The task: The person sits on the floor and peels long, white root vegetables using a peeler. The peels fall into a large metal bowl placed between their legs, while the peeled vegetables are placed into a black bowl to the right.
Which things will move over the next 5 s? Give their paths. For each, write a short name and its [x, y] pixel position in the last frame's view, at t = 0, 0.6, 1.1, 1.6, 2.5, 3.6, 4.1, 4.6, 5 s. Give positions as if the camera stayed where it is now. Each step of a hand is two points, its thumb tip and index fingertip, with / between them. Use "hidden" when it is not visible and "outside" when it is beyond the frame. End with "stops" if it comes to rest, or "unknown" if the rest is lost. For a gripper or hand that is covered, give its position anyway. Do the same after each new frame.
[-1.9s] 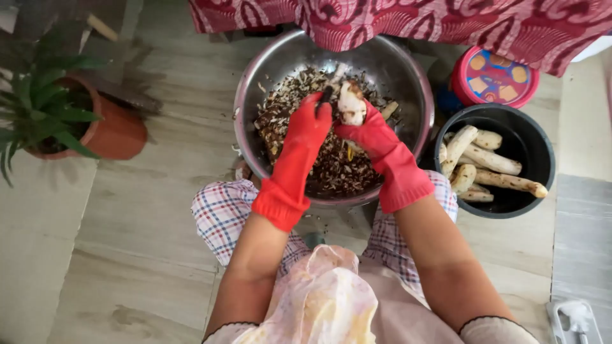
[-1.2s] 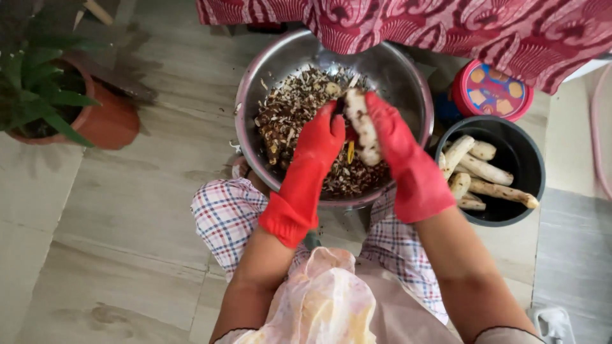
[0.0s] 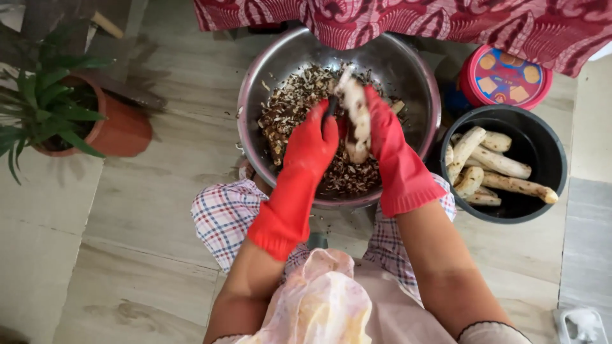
long white root vegetable: [357, 120] [360, 119] [358, 123] [362, 121] [368, 118] [366, 118] [356, 124] [366, 120] [375, 119]
black-handled peeler: [334, 99] [347, 119] [346, 117] [343, 102] [354, 129] [353, 124] [342, 102] [299, 128] [297, 143]
left hand: [335, 120]/[331, 103] [341, 141]/[341, 119] [344, 137]/[343, 117] [342, 120]/[339, 102] [349, 146]/[350, 129] [352, 142]/[347, 122] [344, 119]/[339, 107] [296, 141]/[295, 136] [305, 144]/[302, 139]
right hand: [362, 100]/[345, 119] [370, 88]/[356, 87] [370, 89]/[354, 96] [373, 91]/[359, 94] [381, 80]/[363, 93] [384, 90]/[369, 93] [370, 97]/[360, 93] [367, 96]/[379, 119] [381, 99]/[374, 106]

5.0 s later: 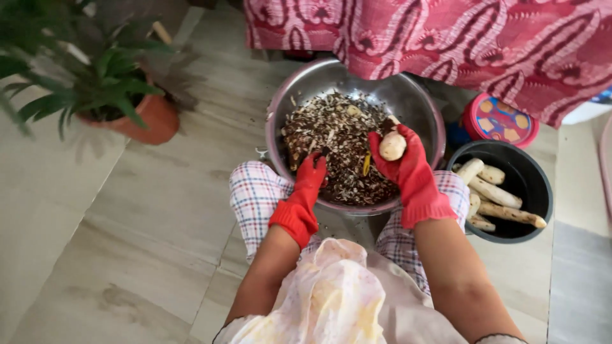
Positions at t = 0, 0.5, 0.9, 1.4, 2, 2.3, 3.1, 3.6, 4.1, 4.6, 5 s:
long white root vegetable: [392, 140] [382, 161] [387, 138] [394, 141] [396, 138] [388, 136] [392, 132] [387, 141] [388, 141] [384, 144] [382, 142]
black-handled peeler: [317, 158] [326, 168] [355, 137] [377, 130] [381, 146] [370, 134] [373, 146] [366, 155] [371, 141] [375, 131] [372, 127]
left hand: [324, 159]/[321, 156] [333, 169]/[332, 168] [352, 159]/[346, 137] [375, 148]/[370, 131] [375, 158]/[373, 147] [370, 150]/[363, 138] [368, 166]/[366, 145] [364, 166]/[362, 151] [370, 152]/[368, 138] [371, 144]/[370, 129] [372, 139]/[369, 127]
right hand: [399, 123]/[392, 129] [388, 145]/[383, 149] [397, 125]/[379, 127] [409, 125]/[399, 132] [401, 113]/[408, 128] [405, 124]/[404, 122] [388, 126]/[388, 125] [380, 149]/[382, 131] [382, 148]/[384, 132] [378, 148]/[374, 141] [376, 149]/[369, 148]

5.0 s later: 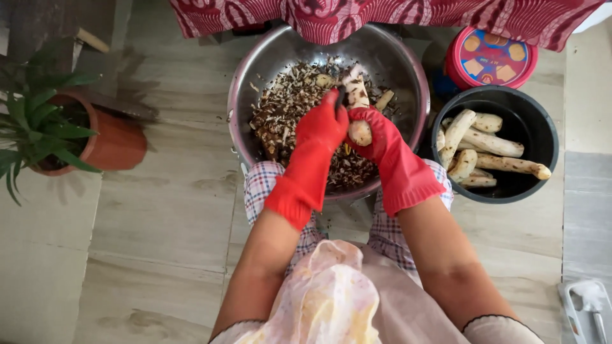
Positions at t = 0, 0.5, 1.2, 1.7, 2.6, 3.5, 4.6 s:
long white root vegetable: [358, 108] [359, 106] [358, 102] [356, 108] [367, 95] [351, 115] [340, 117]
black-handled peeler: [342, 95] [340, 116] [338, 90] [338, 121] [342, 126] [325, 86] [329, 102]
left hand: [344, 109]/[339, 95] [339, 136]/[335, 118] [342, 104]/[337, 91] [337, 139]/[334, 120] [338, 151]/[336, 128] [322, 107]/[315, 88] [325, 121]/[319, 104]
right hand: [353, 118]/[345, 116] [365, 95]/[376, 97] [370, 92]/[353, 94] [366, 94]/[358, 88] [377, 76]/[367, 86] [354, 95]/[338, 101] [324, 145]/[339, 118]

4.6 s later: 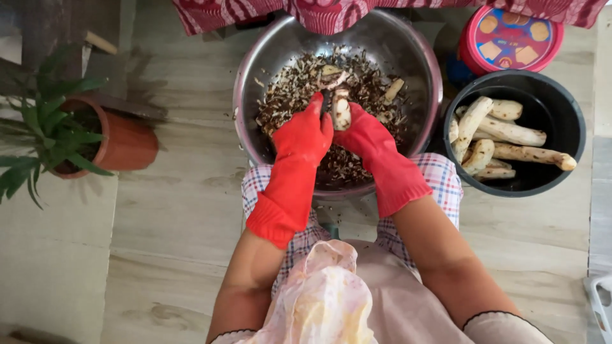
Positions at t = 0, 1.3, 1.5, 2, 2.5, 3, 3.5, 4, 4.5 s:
long white root vegetable: [341, 110] [346, 108] [350, 102] [344, 111] [361, 111] [362, 113] [395, 96] [428, 120] [424, 111]
black-handled peeler: [327, 96] [331, 101] [331, 118] [328, 110] [341, 131] [316, 93] [320, 135] [330, 140] [330, 140]
yellow-handled knife: [356, 134] [356, 134] [356, 134] [356, 134] [356, 134] [356, 134] [356, 134] [356, 134] [363, 120]
left hand: [323, 116]/[318, 98] [327, 113]/[326, 96] [330, 139]/[326, 115] [327, 131]/[322, 108] [335, 158]/[335, 132] [314, 113]/[308, 98] [324, 149]/[315, 134] [369, 160]/[361, 145] [364, 150]/[348, 130]
right hand: [325, 140]/[340, 110] [334, 145]/[332, 123] [334, 141]/[336, 112] [335, 146]/[342, 110] [381, 75]/[352, 87] [381, 75]/[355, 86] [418, 65]/[400, 72] [450, 78]/[434, 93] [442, 77]/[414, 93]

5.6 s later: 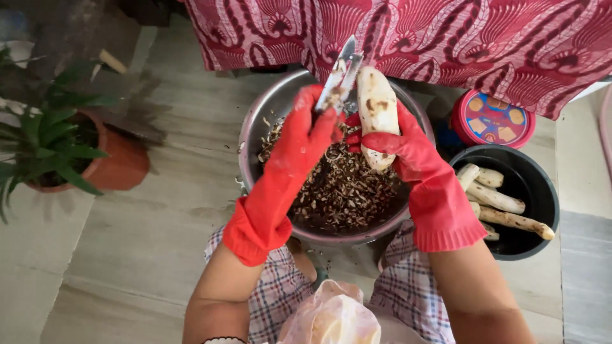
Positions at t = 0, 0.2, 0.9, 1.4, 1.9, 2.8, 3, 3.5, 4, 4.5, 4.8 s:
long white root vegetable: [378, 117] [381, 108] [376, 113] [376, 118] [374, 117] [370, 110] [372, 112] [371, 127] [387, 119] [395, 119] [400, 106]
yellow-handled knife: [334, 94] [336, 86] [345, 95] [351, 93] [348, 104] [353, 109] [352, 111] [359, 120] [356, 106] [342, 109] [373, 127]
left hand: [333, 107]/[335, 91] [332, 105]/[331, 91] [340, 101]/[337, 99] [350, 106]/[347, 95] [372, 132]/[350, 106] [371, 136]/[352, 108] [369, 130]/[352, 113] [372, 133]/[364, 130] [346, 105]/[348, 118] [342, 122]/[343, 102] [369, 149]/[373, 118]
right hand: [365, 148]/[369, 103] [368, 139]/[378, 96] [363, 148]/[370, 99] [352, 147]/[371, 93] [359, 148]/[364, 99] [356, 146]/[364, 98] [358, 144]/[369, 95] [359, 143]/[363, 97] [411, 89]/[391, 88] [417, 95]/[389, 91] [423, 86]/[406, 80]

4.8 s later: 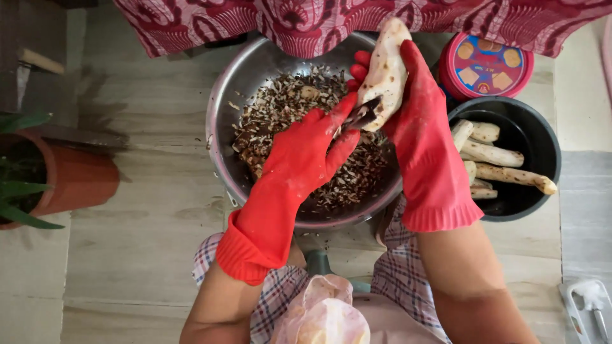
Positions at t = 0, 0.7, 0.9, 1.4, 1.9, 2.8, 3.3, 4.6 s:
long white root vegetable: [384, 75] [388, 73] [381, 79] [385, 85] [393, 80] [372, 85] [365, 82] [360, 114]
yellow-handled knife: [350, 121] [346, 135] [343, 137] [349, 128] [354, 120] [331, 146] [330, 94] [317, 92]
left hand: [351, 139]/[352, 98] [352, 149]/[354, 115] [347, 151]/[353, 119] [354, 139]/[358, 110] [360, 132]/[356, 97] [357, 121]/[355, 126] [337, 111]/[325, 77] [325, 113]/[316, 58]
right hand: [411, 48]/[388, 39] [407, 50]/[410, 40] [395, 58]/[397, 37] [409, 57]/[381, 54] [420, 56]/[413, 51] [389, 34]/[370, 36] [387, 62]/[358, 72] [371, 85]/[337, 101]

